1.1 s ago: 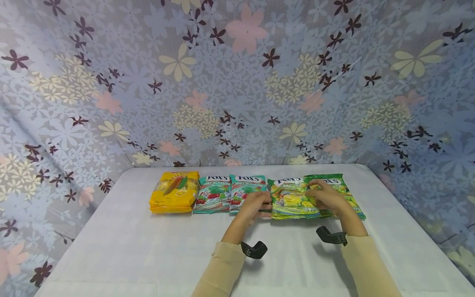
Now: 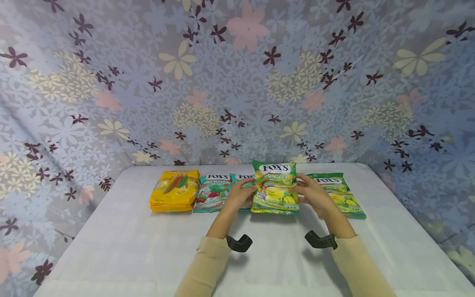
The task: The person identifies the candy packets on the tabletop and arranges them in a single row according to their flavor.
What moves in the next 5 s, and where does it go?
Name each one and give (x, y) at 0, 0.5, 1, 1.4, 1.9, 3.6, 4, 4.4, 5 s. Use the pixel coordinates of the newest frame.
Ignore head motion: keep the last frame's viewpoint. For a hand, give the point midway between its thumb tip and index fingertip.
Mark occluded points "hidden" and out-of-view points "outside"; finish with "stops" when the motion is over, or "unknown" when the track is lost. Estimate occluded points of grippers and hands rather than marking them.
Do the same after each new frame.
green Fox's Spring Tea candy packet: (275, 187) (268, 185) (266, 187) (267, 187) (266, 188) (285, 187) (287, 188) stops
left hand: (261, 182) (255, 179) (253, 181) (252, 183) (252, 184) (274, 183) (275, 187) (275, 188) (276, 192)
right hand: (297, 179) (290, 175) (288, 178) (286, 180) (285, 183) (307, 179) (306, 181) (305, 182) (304, 184)

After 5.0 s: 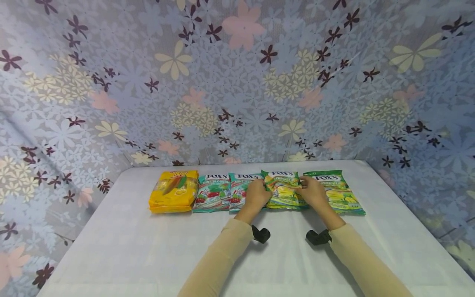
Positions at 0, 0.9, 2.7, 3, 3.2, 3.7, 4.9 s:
green Fox's Spring Tea candy packet: (334, 191) (330, 191) (330, 195) (318, 192) (309, 191) (284, 189) (271, 186)
left hand: (275, 190) (306, 190) (315, 198) (305, 191) (295, 188) (274, 185) (261, 185)
right hand: (302, 182) (346, 173) unknown

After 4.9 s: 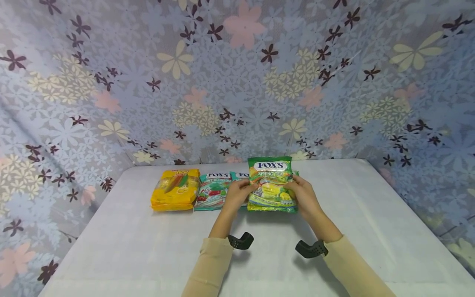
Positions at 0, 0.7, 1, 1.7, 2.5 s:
green Fox's Spring Tea candy packet: (272, 185) (271, 186) (272, 186) (292, 186) (312, 183)
left hand: (262, 183) (262, 185) (263, 184) (280, 185) (298, 183)
right hand: (292, 178) (292, 179) (291, 179) (310, 179) (328, 176)

